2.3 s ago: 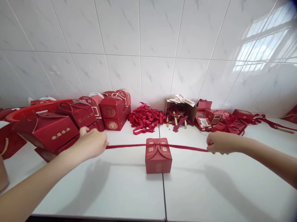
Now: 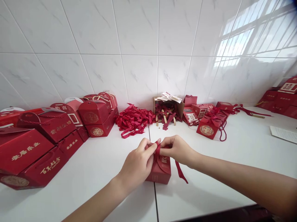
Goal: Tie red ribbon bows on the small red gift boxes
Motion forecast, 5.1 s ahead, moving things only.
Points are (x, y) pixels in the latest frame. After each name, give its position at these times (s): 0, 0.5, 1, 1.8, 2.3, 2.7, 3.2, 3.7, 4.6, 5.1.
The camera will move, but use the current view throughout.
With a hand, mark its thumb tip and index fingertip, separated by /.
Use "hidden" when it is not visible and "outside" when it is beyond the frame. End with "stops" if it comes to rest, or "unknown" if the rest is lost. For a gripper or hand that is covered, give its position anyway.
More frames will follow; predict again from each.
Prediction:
small red gift box with gold text: (160, 168) (160, 168) (158, 169) (157, 174) (171, 150) (213, 122) (221, 119) stops
red satin ribbon: (159, 148) (161, 151) (156, 154) (154, 160) (168, 134) (211, 112) (227, 112) stops
red satin ribbon: (130, 133) (130, 133) (130, 133) (130, 133) (130, 133) (130, 133) (132, 134) (139, 135) (150, 130) (154, 129)
left hand: (151, 151)/(160, 148) (155, 152)/(162, 156) (144, 153)/(143, 161) (145, 160)/(141, 167) (144, 170)/(148, 155) (146, 170)/(151, 155) (128, 137)/(129, 136) (137, 142)/(140, 142) (134, 139)/(135, 137) (129, 135)/(125, 130)
right hand: (158, 153)/(158, 154) (163, 160)/(164, 157) (169, 154)/(174, 154) (170, 156)/(169, 152) (180, 152)/(175, 138) (209, 120)/(212, 112) (153, 126)/(154, 119) (141, 129)/(140, 135) (169, 117)/(167, 117) (182, 116)/(181, 115)

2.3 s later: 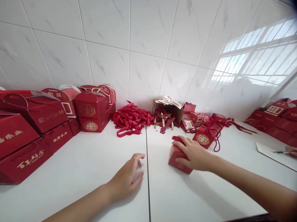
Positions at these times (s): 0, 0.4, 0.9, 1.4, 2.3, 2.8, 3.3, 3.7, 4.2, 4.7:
small red gift box with gold text: (181, 158) (214, 134) (223, 129) stops
red satin ribbon: (179, 140) (213, 124) (225, 121) stops
orange-red patterned gift box: hidden hidden hidden (80, 132) (80, 132) (80, 132) (81, 134) (84, 134) (120, 145) (135, 164)
red satin ribbon: (126, 132) (126, 132) (129, 133) (137, 135) (148, 132) (152, 132) (185, 126) (184, 140) (182, 144) (166, 157)
left hand: (140, 174)/(145, 159) (141, 175)/(149, 159) (124, 136)/(125, 135) (135, 143)/(137, 143) (131, 140)/(132, 138) (127, 135)/(123, 129) (83, 123)/(61, 121) (90, 126)/(74, 127) (121, 143)/(116, 132) (131, 168)/(142, 151)
right hand: (178, 159)/(173, 144) (206, 130)/(209, 123) (151, 128)/(153, 122) (140, 130)/(138, 135) (168, 121)/(166, 121) (181, 122)/(179, 121) (209, 104)/(208, 102) (200, 105)/(196, 107) (174, 115)/(173, 125) (152, 147)/(159, 159)

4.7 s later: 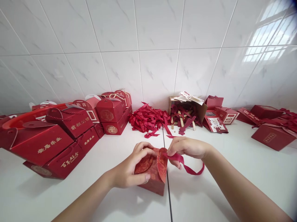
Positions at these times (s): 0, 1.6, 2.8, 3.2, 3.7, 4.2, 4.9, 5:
orange-red patterned gift box: (152, 171) (153, 181) (161, 182) (163, 183) stops
red satin ribbon: (188, 168) (220, 170) (167, 174) (167, 176) (167, 176) (167, 175) (167, 174) (167, 172)
left hand: (148, 176)/(158, 157) (145, 180)/(134, 169) (146, 167)/(142, 157) (147, 167)/(146, 153) (147, 169)/(145, 153) (147, 169)/(146, 153) (147, 170)/(146, 151) (146, 162)/(146, 153)
right hand: (169, 154)/(179, 169) (262, 116)/(250, 136) (159, 153)/(169, 157) (156, 155)/(169, 160) (157, 158)/(169, 162) (156, 157)/(168, 161) (156, 157)/(166, 163) (155, 158)/(166, 164)

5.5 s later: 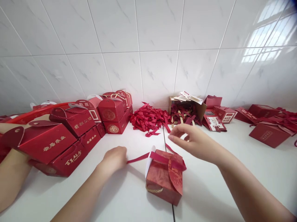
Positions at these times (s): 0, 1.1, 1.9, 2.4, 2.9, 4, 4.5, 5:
orange-red patterned gift box: (164, 176) (164, 176) (171, 191) (178, 216) (178, 219) (178, 207) (179, 205) (180, 199)
red satin ribbon: (157, 158) (171, 166) (173, 166) (188, 166) (187, 170) (185, 163) (185, 164) (187, 167)
left hand: (134, 155)/(126, 156) (149, 159)/(144, 159) (133, 128)/(140, 127) (164, 106)/(167, 103) (161, 101)/(167, 101) (159, 95)/(164, 96) (166, 97)/(168, 101) (167, 102)/(169, 102)
right hand: (170, 138)/(173, 143) (202, 154)/(202, 151) (230, 140)/(223, 137) (211, 95)/(204, 102) (211, 102)/(212, 101) (211, 94)/(207, 88) (195, 106)/(189, 88) (195, 104)/(186, 96)

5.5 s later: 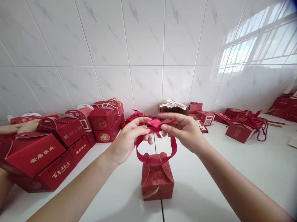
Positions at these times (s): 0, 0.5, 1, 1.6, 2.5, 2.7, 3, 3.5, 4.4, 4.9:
orange-red patterned gift box: (157, 178) (157, 179) (151, 176) (155, 176) (156, 176) (157, 174) (159, 177) (160, 184) (159, 189) (155, 185)
red satin ribbon: (156, 126) (152, 134) (153, 162) (155, 163) (157, 163) (157, 163) (158, 166) (157, 162) (158, 172) (154, 170)
left hand: (150, 127)/(153, 121) (148, 128)/(150, 117) (116, 167)/(122, 167) (149, 160)/(144, 161) (151, 162)/(145, 160) (150, 160)/(143, 160) (142, 163)/(139, 168) (154, 162)/(159, 171) (147, 169)/(155, 172) (141, 167)/(138, 175)
right hand: (161, 127)/(157, 117) (170, 135)/(158, 135) (198, 158)/(194, 156) (162, 169)/(159, 155) (158, 173)/(160, 160) (162, 167)/(168, 157) (176, 167)/(188, 171) (162, 162)/(160, 166) (169, 180)/(169, 178) (171, 171)/(173, 174)

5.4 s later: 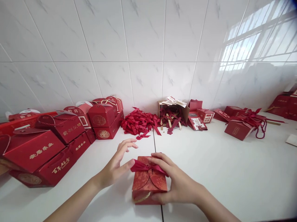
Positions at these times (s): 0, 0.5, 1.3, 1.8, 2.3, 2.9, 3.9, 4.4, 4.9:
orange-red patterned gift box: (149, 182) (213, 126) stops
red satin ribbon: (149, 167) (227, 122) stops
small red gift box with gold emblem: (102, 115) (102, 115) (102, 115) (101, 116) (130, 121) (146, 140) (149, 149) (149, 152) (149, 153)
red satin ribbon: hidden (142, 136) (150, 126) (169, 130) (205, 137) (176, 154) (176, 155) stops
left hand: (134, 158)/(137, 151) (137, 148)/(136, 138) (147, 128)/(149, 130) (110, 121)/(90, 115) (124, 126)/(114, 108) (144, 140)/(147, 128) (145, 150)/(152, 137) (153, 146)/(157, 141) (155, 141)/(155, 143)
right hand: (161, 203)/(151, 158) (178, 159)/(183, 143) (151, 120)/(152, 123) unknown

